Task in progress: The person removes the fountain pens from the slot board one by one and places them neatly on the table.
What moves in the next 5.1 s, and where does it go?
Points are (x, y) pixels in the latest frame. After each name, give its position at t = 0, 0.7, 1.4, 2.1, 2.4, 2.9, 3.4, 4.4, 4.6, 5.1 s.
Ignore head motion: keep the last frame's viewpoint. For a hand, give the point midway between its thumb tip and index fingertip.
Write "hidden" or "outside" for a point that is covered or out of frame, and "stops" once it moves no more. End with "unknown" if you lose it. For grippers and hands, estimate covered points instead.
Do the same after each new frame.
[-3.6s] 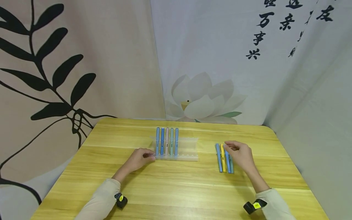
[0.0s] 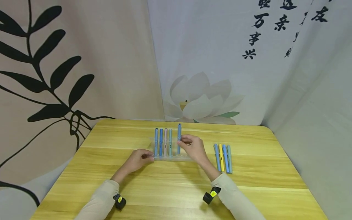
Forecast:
light blue fountain pen: (179, 139) (195, 139) (210, 141) (227, 146) (233, 149) (237, 154) (238, 157) (233, 158) stops
right hand: (175, 140) (190, 140) (206, 141) (223, 144) (229, 147) (234, 152) (234, 155) (233, 155) (233, 151) (220, 144)

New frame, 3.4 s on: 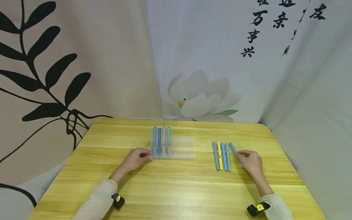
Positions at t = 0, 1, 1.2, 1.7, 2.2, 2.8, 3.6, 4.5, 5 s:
right hand: (233, 153) (232, 154) (231, 149) (218, 142) (201, 141) (181, 144) (167, 144) (164, 142) (167, 139)

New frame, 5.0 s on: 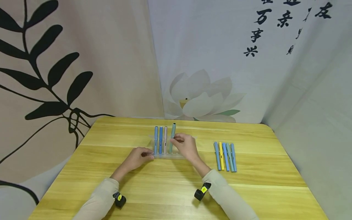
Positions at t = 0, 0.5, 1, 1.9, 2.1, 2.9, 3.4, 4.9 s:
mint green fountain pen: (172, 138) (179, 135) (189, 135) (214, 138) (219, 139) (235, 146) (241, 152) (239, 157)
right hand: (168, 138) (174, 136) (185, 135) (209, 137) (214, 138) (230, 144) (236, 150) (235, 156)

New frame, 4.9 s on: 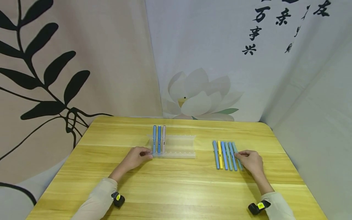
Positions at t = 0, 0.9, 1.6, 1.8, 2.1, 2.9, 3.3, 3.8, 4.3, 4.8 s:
pale pink fountain pen: (164, 139) (164, 139) (164, 139) (164, 139) (164, 139) (164, 139) (163, 140) (164, 140) (165, 137) (172, 133)
right hand: (233, 154) (224, 141) (196, 139) (188, 140) (177, 142) (162, 142) (160, 141) (159, 141) (161, 137) (168, 134)

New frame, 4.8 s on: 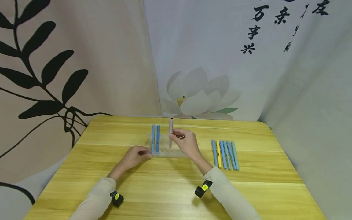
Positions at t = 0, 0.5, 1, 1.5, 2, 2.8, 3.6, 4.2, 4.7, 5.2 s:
pale pink fountain pen: (171, 133) (186, 132) (204, 133) (222, 137) (234, 141) (242, 151) (241, 155) stops
right hand: (166, 133) (181, 132) (200, 133) (217, 135) (230, 140) (237, 149) (236, 153) (237, 153) (231, 144) (214, 140)

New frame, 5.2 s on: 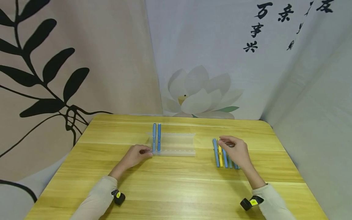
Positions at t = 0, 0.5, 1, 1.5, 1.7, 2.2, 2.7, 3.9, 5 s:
darker blue fountain pen: (159, 137) (159, 137) (159, 137) (159, 137) (159, 137) (159, 138) (159, 138) (173, 132) (204, 132)
right hand: (215, 139) (196, 137) (178, 138) (164, 142) (161, 142) (156, 141) (155, 141) (168, 134) (200, 134)

